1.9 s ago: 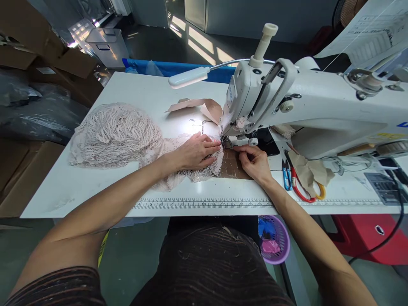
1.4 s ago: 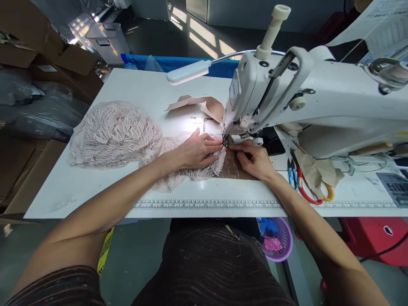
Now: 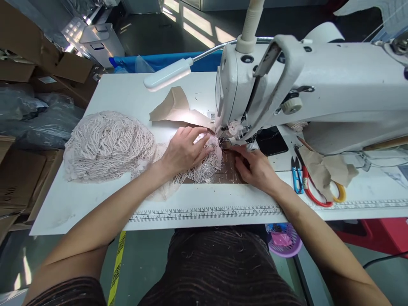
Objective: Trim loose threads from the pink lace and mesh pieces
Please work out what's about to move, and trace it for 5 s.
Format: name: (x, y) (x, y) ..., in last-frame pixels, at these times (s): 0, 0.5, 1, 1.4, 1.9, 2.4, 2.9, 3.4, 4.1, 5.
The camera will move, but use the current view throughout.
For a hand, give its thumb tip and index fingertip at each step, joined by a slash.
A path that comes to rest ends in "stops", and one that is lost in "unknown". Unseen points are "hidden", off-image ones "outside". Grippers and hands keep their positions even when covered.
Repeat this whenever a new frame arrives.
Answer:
pink lace and mesh piece: (207, 165) (209, 161) (211, 157) (213, 156) (213, 154) (212, 153) (212, 150) (212, 147) (208, 143) (213, 147)
left hand: (211, 151)/(210, 142) (219, 173)/(212, 152) (215, 175)/(216, 172) (215, 176)/(216, 172) (216, 169)/(218, 166) (217, 169)/(215, 167) (218, 173)/(219, 168) (216, 171)/(218, 165) (215, 164)/(218, 159) (217, 161)/(218, 161)
right hand: (237, 160)/(228, 152) (228, 163)/(215, 155) (230, 163)/(218, 158) (228, 167)/(215, 167) (234, 159)/(223, 156) (230, 164)/(217, 161) (228, 166)/(216, 161) (229, 165)/(217, 161) (226, 160)/(218, 152) (235, 160)/(225, 158)

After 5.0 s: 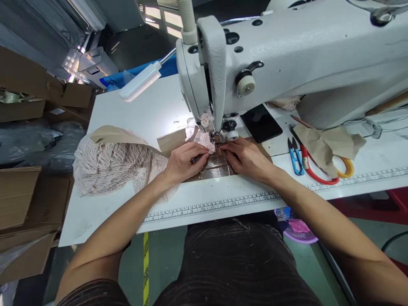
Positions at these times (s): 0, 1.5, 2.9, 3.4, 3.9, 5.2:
left hand: (208, 156)/(210, 156) (210, 160)/(212, 156) (208, 152)/(208, 155) (209, 152)/(211, 151) (212, 155)/(210, 156) (211, 164)/(212, 160)
right hand: (227, 152)/(218, 151) (229, 153)/(217, 153) (217, 156)/(214, 153) (217, 156)/(215, 154) (223, 149)/(213, 147) (222, 155)/(212, 151)

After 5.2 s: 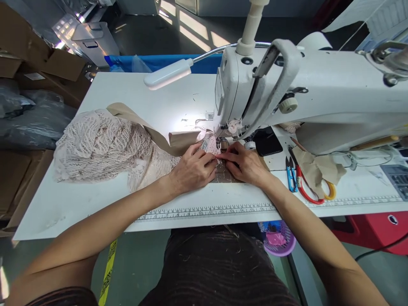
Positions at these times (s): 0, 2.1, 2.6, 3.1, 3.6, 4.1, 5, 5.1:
pink lace and mesh piece: (209, 146) (201, 132) (193, 148) (190, 149) (188, 155) (191, 147) (200, 175) (197, 186)
beige fabric scrap: (152, 133) (152, 133) (152, 133) (152, 133) (152, 133) (152, 133) (121, 165) (119, 164)
blue thread snips: (291, 175) (291, 175) (292, 171) (294, 167) (263, 163) (217, 149) (229, 170) (225, 167)
left hand: (215, 169)/(216, 165) (215, 159)/(216, 144) (213, 159)/(203, 150) (206, 159)/(200, 152) (201, 156)/(201, 157) (201, 157)/(199, 160) (200, 188)/(192, 193) (182, 188)/(178, 183)
right hand: (226, 161)/(216, 156) (238, 150)/(236, 144) (280, 169)/(284, 160) (289, 174)/(289, 176) (261, 167)/(260, 167) (221, 158)/(218, 149) (214, 176)/(218, 163) (210, 173)/(218, 163)

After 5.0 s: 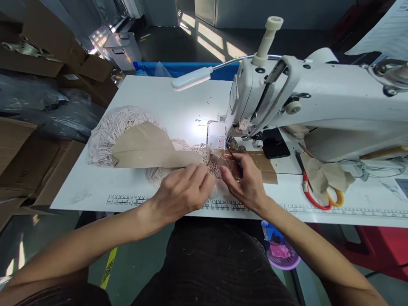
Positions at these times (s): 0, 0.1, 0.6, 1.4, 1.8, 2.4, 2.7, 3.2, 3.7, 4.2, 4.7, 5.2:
pink lace and mesh piece: (209, 168) (206, 179) (209, 181) (216, 187) (213, 185) (209, 190) (209, 190) (209, 189) (211, 188) (216, 194) (215, 192) (211, 192)
beige fabric scrap: (150, 148) (148, 147) (174, 108) (203, 118) stops
blue thread snips: (237, 164) (234, 163) (235, 167) (242, 160) (230, 157) (226, 156) (227, 157) (237, 161) (246, 167) (240, 166) (242, 161) (237, 161)
left hand: (210, 178)/(202, 182) (194, 176)/(191, 171) (196, 133)/(196, 136) (219, 176)/(225, 149) (213, 165)/(223, 150) (205, 184)/(220, 150) (204, 185)/(219, 149) (214, 170)/(214, 151) (214, 168)/(208, 169) (224, 172)/(218, 150) (224, 168)/(217, 151) (220, 169)/(216, 148)
right hand: (223, 169)/(226, 159) (218, 168)/(226, 160) (223, 170)/(226, 171) (233, 157)/(233, 166) (227, 157)/(235, 171) (222, 159)/(230, 167) (222, 159)/(230, 169) (234, 160)/(240, 172) (230, 167)/(233, 173) (218, 172)/(211, 166) (219, 160)/(223, 168) (233, 157)/(225, 168)

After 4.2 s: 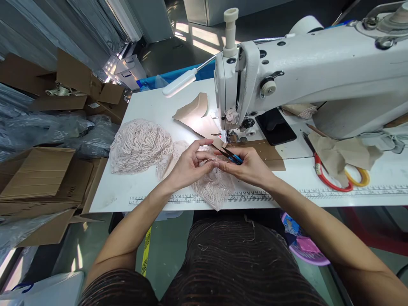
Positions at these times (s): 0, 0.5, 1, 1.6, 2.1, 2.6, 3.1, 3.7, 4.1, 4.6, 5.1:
pink lace and mesh piece: (215, 185) (213, 183) (211, 184) (208, 183) (211, 181) (213, 182) (212, 183) (210, 180) (209, 175) (204, 179) (232, 201)
blue thread snips: (231, 155) (232, 149) (232, 150) (223, 161) (237, 163) (250, 160) (270, 155) stops
left hand: (221, 163)/(215, 144) (220, 160)/(215, 145) (217, 161)/(213, 143) (215, 161)/(211, 144) (216, 156)/(211, 141) (217, 163)/(216, 149) (214, 163)/(216, 148) (212, 161)/(214, 150) (208, 155)/(210, 145) (210, 157)/(212, 147) (206, 178)/(208, 167)
right hand: (214, 164)/(210, 160) (212, 152)/(221, 160) (227, 148)/(224, 160) (220, 160)/(223, 173) (220, 169)/(224, 170) (238, 161)/(236, 168) (220, 173)/(219, 167) (234, 153)/(235, 151) (227, 157)/(226, 157) (321, 165)/(320, 162) (243, 191)/(242, 191)

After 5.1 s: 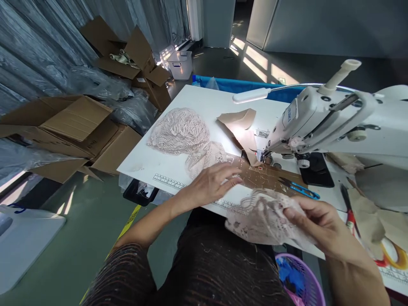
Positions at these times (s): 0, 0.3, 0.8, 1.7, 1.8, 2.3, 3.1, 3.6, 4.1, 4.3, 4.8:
stack of pink lace pieces: (179, 132) (179, 132) (179, 132) (179, 132) (179, 132) (179, 132) (182, 141) (184, 137) (180, 143) (173, 143) (191, 150)
pink lace and mesh piece: (268, 218) (287, 187) (276, 183) (170, 128) (175, 128) (180, 128) hidden hidden hidden hidden hidden
pink lace and mesh piece: (207, 160) (215, 170) (224, 182) (168, 135) hidden hidden hidden hidden hidden hidden hidden
beige fabric scrap: (241, 129) (241, 129) (241, 129) (241, 129) (241, 129) (241, 129) (241, 129) (241, 129) (213, 132) (213, 129) (220, 147)
left hand: (242, 185)/(243, 176) (235, 193)/(238, 183) (241, 176)/(235, 176) (154, 120)/(153, 110) (159, 119)/(155, 110) (165, 123)/(166, 117) unknown
right hand: (281, 213)/(275, 213) (306, 182)/(298, 177) (287, 179)/(284, 168) (182, 108)/(177, 108) (188, 104)/(185, 101) (186, 110)/(188, 115) (171, 123)/(180, 118) unknown

